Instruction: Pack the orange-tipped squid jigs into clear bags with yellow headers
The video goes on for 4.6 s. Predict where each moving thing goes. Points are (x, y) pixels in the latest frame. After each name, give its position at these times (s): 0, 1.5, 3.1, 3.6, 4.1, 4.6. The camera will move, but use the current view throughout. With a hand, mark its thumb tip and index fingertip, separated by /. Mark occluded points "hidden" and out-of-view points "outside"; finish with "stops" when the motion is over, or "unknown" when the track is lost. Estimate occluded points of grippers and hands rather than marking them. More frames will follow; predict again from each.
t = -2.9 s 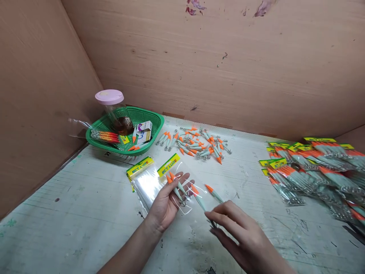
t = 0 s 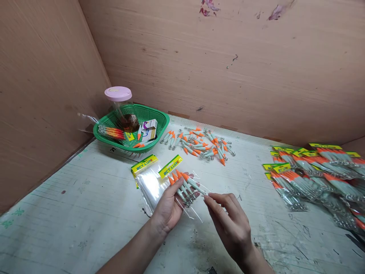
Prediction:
clear bag with yellow header: (181, 185) (173, 179) (177, 183) (182, 185) (184, 188) (186, 189)
orange-tipped squid jig: (185, 183) (174, 178) (177, 180) (183, 184) (186, 188) (188, 191)
orange-tipped squid jig: (193, 184) (180, 175) (182, 178) (187, 182) (190, 185) (192, 188)
orange-tipped squid jig: hidden (189, 215) (222, 230) (201, 192) stops
left hand: (185, 178)/(186, 173) (178, 175)/(178, 169) (183, 178)/(181, 172) (190, 182)/(187, 175) (193, 185)/(190, 179) (195, 187)/(192, 181)
right hand: (214, 206)/(203, 198) (228, 191)/(219, 186) (238, 262)/(228, 245) (218, 219)/(208, 210) (219, 220)/(208, 212) (219, 226)/(208, 218)

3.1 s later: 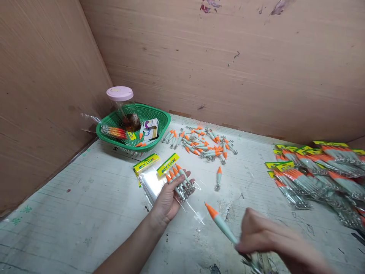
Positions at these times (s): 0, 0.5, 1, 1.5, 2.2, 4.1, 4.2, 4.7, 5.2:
clear bag with yellow header: (179, 181) (184, 184) (186, 187) (188, 188) (200, 202) (204, 205) (204, 205) (205, 214) (202, 216)
orange-tipped squid jig: (179, 178) (185, 183) (188, 187) (190, 189) (198, 198) (204, 206) (204, 206) (205, 216) (203, 217)
orange-tipped squid jig: (184, 177) (189, 181) (192, 184) (194, 186) (202, 198) (208, 206) (208, 206) (210, 217) (208, 218)
orange-tipped squid jig: (225, 228) (203, 191) (202, 191) (202, 190) (209, 199) (213, 206) (213, 206) (215, 217) (213, 218)
left hand: (185, 176)/(183, 171) (191, 181)/(189, 174) (195, 184)/(192, 178) (197, 185)/(194, 180) (206, 199)/(196, 182) (189, 232)/(188, 214) (184, 235)/(194, 219) (191, 245)/(200, 251) (191, 233)/(192, 244)
right hand: (241, 259)/(230, 243) (220, 217)/(210, 208) (221, 218)/(210, 209) (221, 224)/(210, 216) (222, 222)/(216, 222) unknown

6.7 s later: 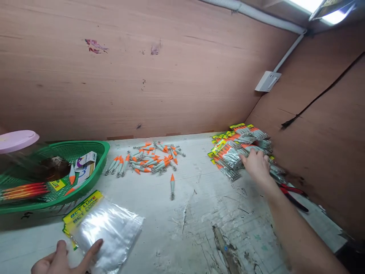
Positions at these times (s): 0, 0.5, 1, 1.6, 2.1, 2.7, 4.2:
clear bag with yellow header: (104, 231) (70, 245) (100, 234) (130, 224) (139, 217) (135, 226) (120, 220)
orange-tipped squid jig: (172, 186) (172, 185) (170, 199) (159, 255) (148, 218) (128, 228) (122, 221)
right hand: (235, 152)/(236, 154) (174, 204)/(169, 198) (176, 218)/(172, 212) outside/(167, 261) (159, 244)/(142, 232) (147, 263)/(120, 256) (176, 202)/(169, 207)

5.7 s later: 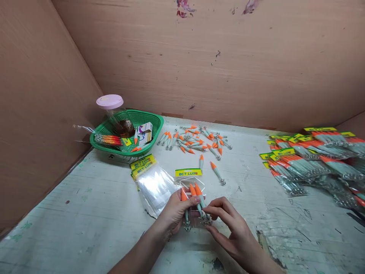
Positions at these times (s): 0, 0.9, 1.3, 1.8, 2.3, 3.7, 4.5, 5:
clear bag with yellow header: (191, 198) (190, 195) (191, 201) (192, 200) (192, 201) (191, 196) (190, 190) (190, 192)
orange-tipped squid jig: (185, 209) (184, 202) (191, 208) (192, 206) (192, 206) (196, 198) (189, 196) (191, 199)
orange-tipped squid jig: (196, 201) (199, 207) (201, 210) (199, 206) (197, 206) (198, 194) (193, 192) (194, 192)
orange-tipped squid jig: (201, 199) (205, 206) (206, 209) (205, 205) (203, 204) (204, 194) (208, 201) (213, 205)
left hand: (202, 196)/(199, 193) (183, 181)/(188, 179) (189, 185)/(194, 183) (186, 185)/(194, 183) (184, 184)/(192, 181) (190, 186)/(199, 183) (197, 194)/(200, 181) (196, 195)/(202, 184)

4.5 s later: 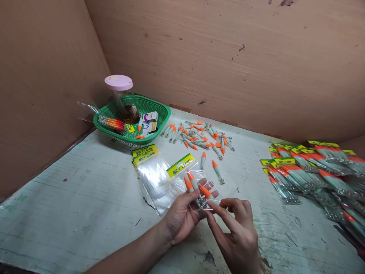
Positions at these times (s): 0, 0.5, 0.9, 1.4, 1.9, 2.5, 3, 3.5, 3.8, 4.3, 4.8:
clear bag with yellow header: (192, 184) (192, 187) (189, 189) (189, 186) (190, 188) (180, 182) (180, 181) (186, 184) (188, 187) (182, 185) (183, 184)
orange-tipped squid jig: (191, 190) (192, 193) (186, 189) (186, 191) (187, 192) (176, 184) (177, 185) (181, 187) (183, 192) (178, 189) (179, 188)
orange-tipped squid jig: (195, 186) (196, 187) (192, 188) (192, 189) (191, 191) (181, 181) (181, 182) (186, 186) (188, 190) (183, 185) (184, 187)
orange-tipped squid jig: (211, 198) (215, 203) (210, 202) (203, 197) (197, 188) (186, 178) (186, 179) (190, 183) (193, 187) (188, 183) (188, 183)
orange-tipped squid jig: (218, 171) (218, 171) (218, 171) (218, 171) (218, 171) (219, 172) (224, 218) (199, 186) (200, 186) (192, 180) (193, 180)
orange-tipped squid jig: (203, 161) (203, 161) (203, 161) (203, 161) (203, 161) (203, 161) (203, 161) (203, 161) (203, 161) (205, 163) (231, 218)
left hand: (200, 189)/(202, 177) (199, 190)/(204, 180) (194, 186)/(198, 177) (194, 185)/(203, 181) (189, 182)/(197, 175) (183, 172)/(187, 168) (185, 175)/(187, 168) (190, 178)/(193, 171) (193, 184)/(198, 176) (187, 178)/(188, 172) (189, 179)/(191, 173)
right hand: (213, 211)/(209, 203) (213, 205)/(211, 204) (219, 216)/(215, 203) (218, 218)/(218, 208) (219, 214)/(213, 210) (223, 182)/(218, 179) (251, 246)/(239, 233) (222, 211)/(211, 202) (217, 199)/(218, 205) (206, 174)/(205, 171) (255, 245)/(245, 232)

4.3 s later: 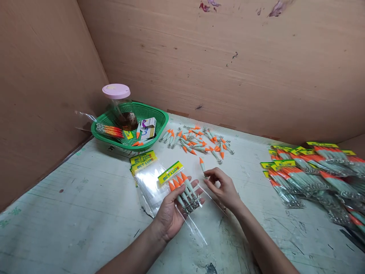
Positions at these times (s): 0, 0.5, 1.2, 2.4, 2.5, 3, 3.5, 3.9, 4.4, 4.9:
clear bag with yellow header: (181, 192) (182, 191) (187, 193) (192, 199) (192, 199) (193, 203) (197, 204) stops
orange-tipped squid jig: (204, 168) (231, 227) (204, 197) hidden hidden hidden hidden hidden hidden hidden
left hand: (186, 185)/(187, 178) (188, 186)/(190, 179) (191, 189)/(196, 182) unknown
right hand: (205, 180)/(204, 177) (258, 257)/(246, 242) (227, 224)/(216, 220) (221, 236)/(213, 237) (221, 236)/(214, 239) (208, 238)/(206, 230) (213, 231)/(207, 227) stops

